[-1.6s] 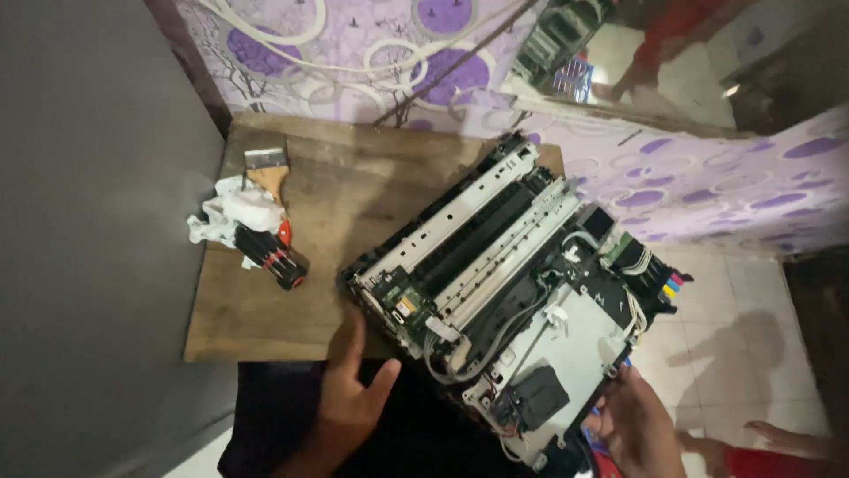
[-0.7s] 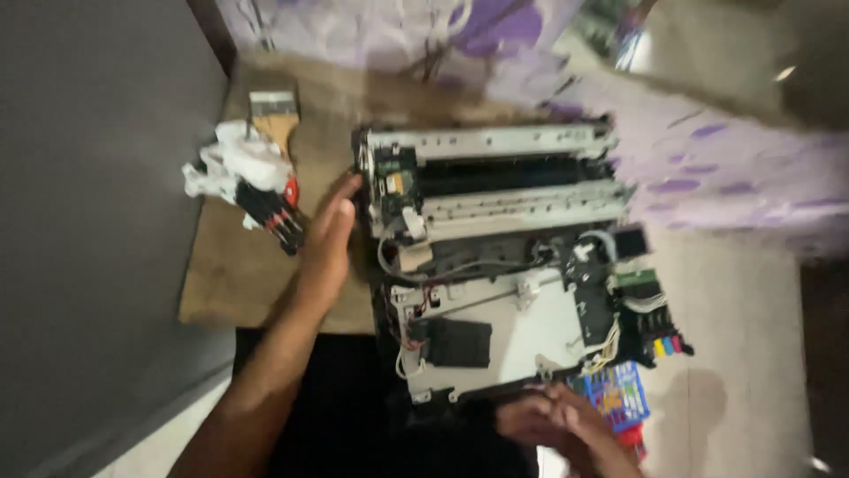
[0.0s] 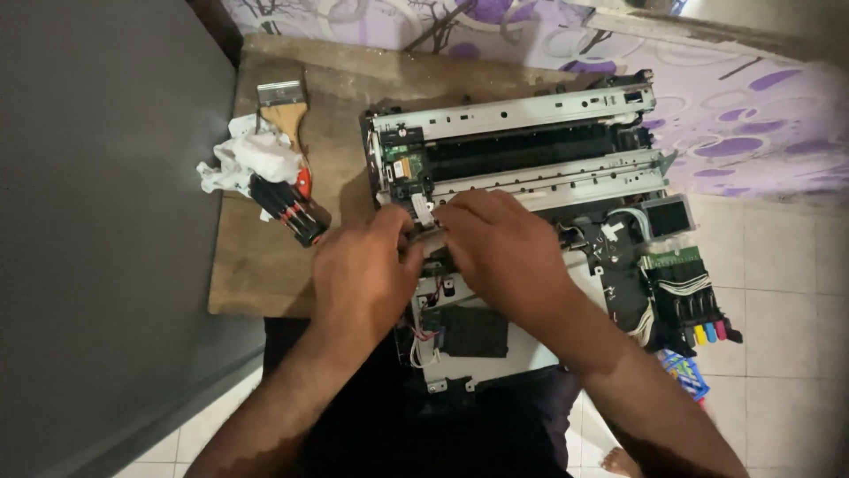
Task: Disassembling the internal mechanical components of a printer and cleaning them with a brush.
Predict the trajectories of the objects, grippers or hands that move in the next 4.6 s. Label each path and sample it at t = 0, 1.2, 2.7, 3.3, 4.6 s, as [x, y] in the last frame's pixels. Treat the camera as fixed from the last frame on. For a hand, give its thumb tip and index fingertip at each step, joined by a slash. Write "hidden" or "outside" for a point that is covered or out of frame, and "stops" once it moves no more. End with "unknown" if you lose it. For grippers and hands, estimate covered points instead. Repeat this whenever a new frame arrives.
left hand: [422, 245]/[406, 228] [423, 232]/[407, 248] [424, 228]/[412, 226] [424, 226]/[413, 233] [357, 125]/[359, 97]
right hand: [447, 234]/[440, 216] [437, 236]/[448, 233] [445, 231]/[444, 225] [445, 226]/[446, 227] [642, 345]/[616, 371]

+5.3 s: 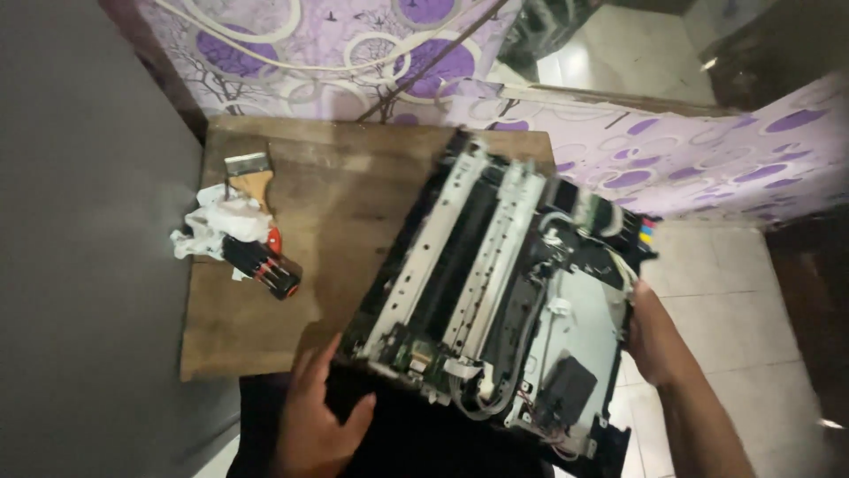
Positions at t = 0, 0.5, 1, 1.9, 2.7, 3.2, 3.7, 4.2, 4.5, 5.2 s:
open printer chassis: [501, 299] [430, 231] [432, 227] [438, 223] stops
left hand: [369, 395]/[337, 337] [323, 373]/[292, 352] [299, 376]/[291, 347] [337, 371]/[333, 341] [367, 365]/[363, 331] [362, 368]/[364, 330] [351, 365]/[365, 338] [367, 350]/[366, 331] [355, 332]/[362, 329] [360, 326]/[365, 327]
right hand: [637, 277]/[597, 269] [535, 167]/[516, 178] [531, 168]/[503, 168] [527, 314]/[545, 262] [373, 402]/[369, 321] [362, 421]/[368, 321] [355, 420]/[367, 330] [361, 412]/[371, 323] [393, 348]/[390, 324] [383, 321]/[383, 326]

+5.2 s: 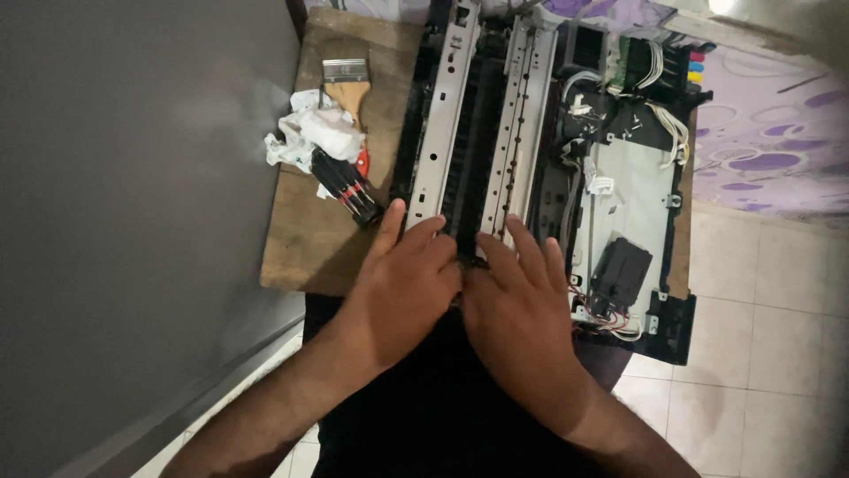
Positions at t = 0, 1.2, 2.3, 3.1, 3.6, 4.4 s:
printhead carriage with circuit board: hidden hidden [487, 253] [538, 73] [521, 39] [514, 106]
left hand: [443, 277]/[447, 278] [443, 260]/[447, 280] [454, 285]/[461, 242] [482, 80]/[495, 64] [486, 54]/[498, 24] [483, 126]/[495, 91]
right hand: [473, 280]/[472, 285] [471, 268]/[473, 272] [683, 344]/[710, 300] [709, 349]/[721, 302] [723, 347]/[725, 294] [713, 331]/[718, 289]

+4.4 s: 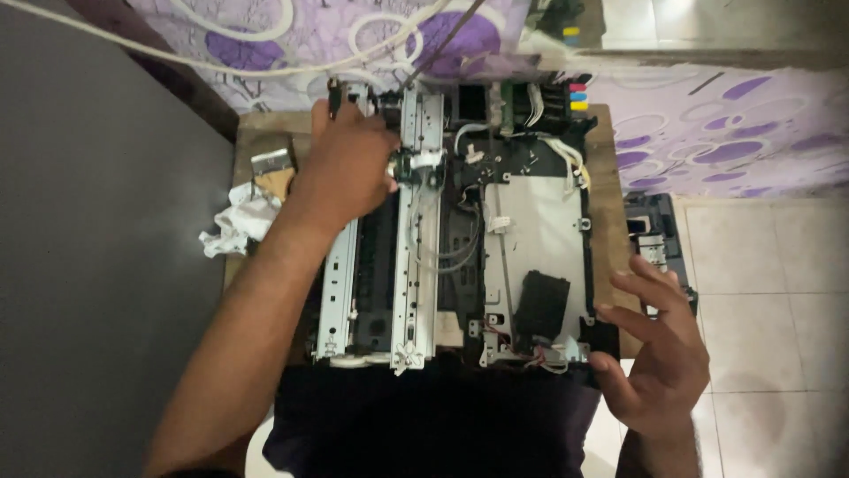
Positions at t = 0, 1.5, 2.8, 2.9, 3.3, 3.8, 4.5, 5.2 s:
black plastic cover: [543, 305] [543, 305] [543, 305] [543, 305] [543, 305] [538, 304] [533, 291] [478, 261]
printhead carriage with circuit board: [402, 167] [390, 334] [411, 110] [410, 112] [403, 231] [404, 334] [397, 301] [371, 301]
left hand: [388, 186]/[392, 154] [374, 362]/[376, 328] [377, 119]/[390, 113] [379, 129]/[397, 120] [384, 248]/[382, 228] [366, 339]/[380, 337] [372, 310]/[381, 292] [355, 315]/[361, 270]
right hand: [595, 356]/[603, 311] [560, 359]/[568, 318] [585, 367]/[590, 326] [585, 367]/[588, 328] [571, 362]/[574, 326] [533, 319]/[554, 289] [504, 312]/[550, 257] [461, 303]/[475, 217]

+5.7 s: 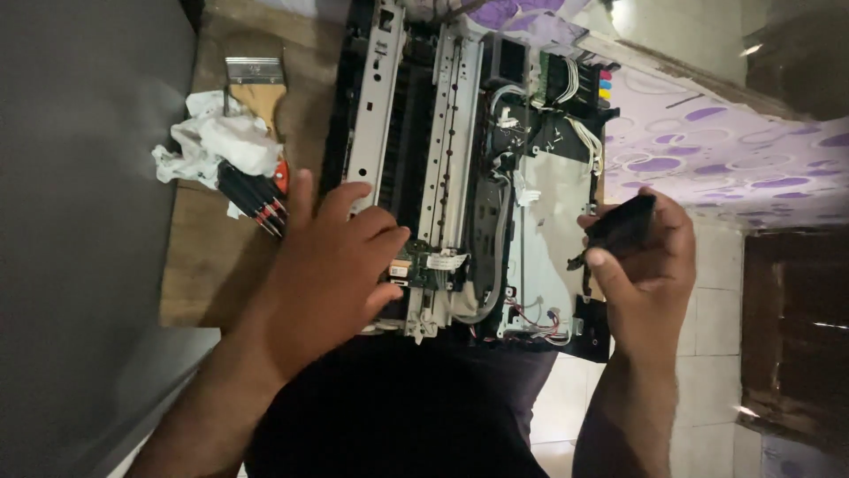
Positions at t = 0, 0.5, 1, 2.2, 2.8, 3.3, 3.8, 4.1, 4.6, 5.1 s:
black plastic cover: [620, 227] [506, 303] [393, 296] [431, 304] [424, 305] [429, 303] [429, 268] [449, 119] hidden hidden
printhead carriage with circuit board: [411, 266] [421, 286] [350, 292] [435, 300] [428, 300] [432, 297] [434, 267] [456, 119] [457, 51] [448, 201]
left hand: [397, 296]/[404, 239] [399, 310]/[402, 281] [340, 273]/[358, 235] [404, 333]/[419, 273] [404, 323]/[416, 288] [403, 314]/[416, 285] [392, 269]/[416, 242] [408, 117]/[432, 127] [404, 37]/[426, 32] [408, 181]/[415, 203]
right hand: [594, 251]/[646, 197] [489, 347]/[513, 268] [400, 332]/[395, 277] [469, 370]/[472, 277] [431, 388]/[441, 302] [456, 397]/[459, 300] [584, 356]/[618, 276] [639, 359]/[661, 274] [671, 376]/[654, 280] [684, 383]/[680, 282]

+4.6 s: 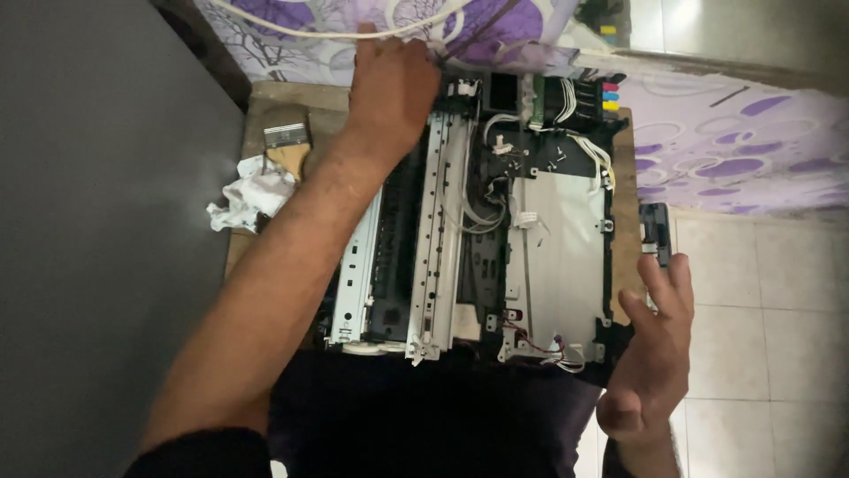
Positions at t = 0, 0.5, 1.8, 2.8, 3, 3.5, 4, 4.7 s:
open printer chassis: [475, 215] [475, 215] [475, 215] [475, 215] [475, 215] [475, 215] [475, 215] [539, 297]
printhead carriage with circuit board: [451, 93] [441, 229] [407, 322] stops
black and red multi-bit screwdriver: [285, 239] [285, 239] [285, 239] [219, 180] [239, 154] [254, 158] [251, 175] [251, 175]
crumpled white tissue: [251, 197] [251, 197] [254, 188] [213, 247] stops
left hand: [401, 90]/[422, 82] [399, 216]/[408, 234] [268, 208]/[259, 185] [223, 159]/[247, 178] [263, 155]/[255, 192] [275, 164]/[247, 175] [345, 201]/[329, 210] [451, 212]/[425, 220]
right hand: [632, 404]/[623, 299] [651, 413]/[654, 300] [661, 318]/[649, 259] [650, 322]/[641, 261] [647, 318]/[640, 261] [632, 296]/[656, 252] [632, 246]/[612, 216] [699, 373]/[675, 357]

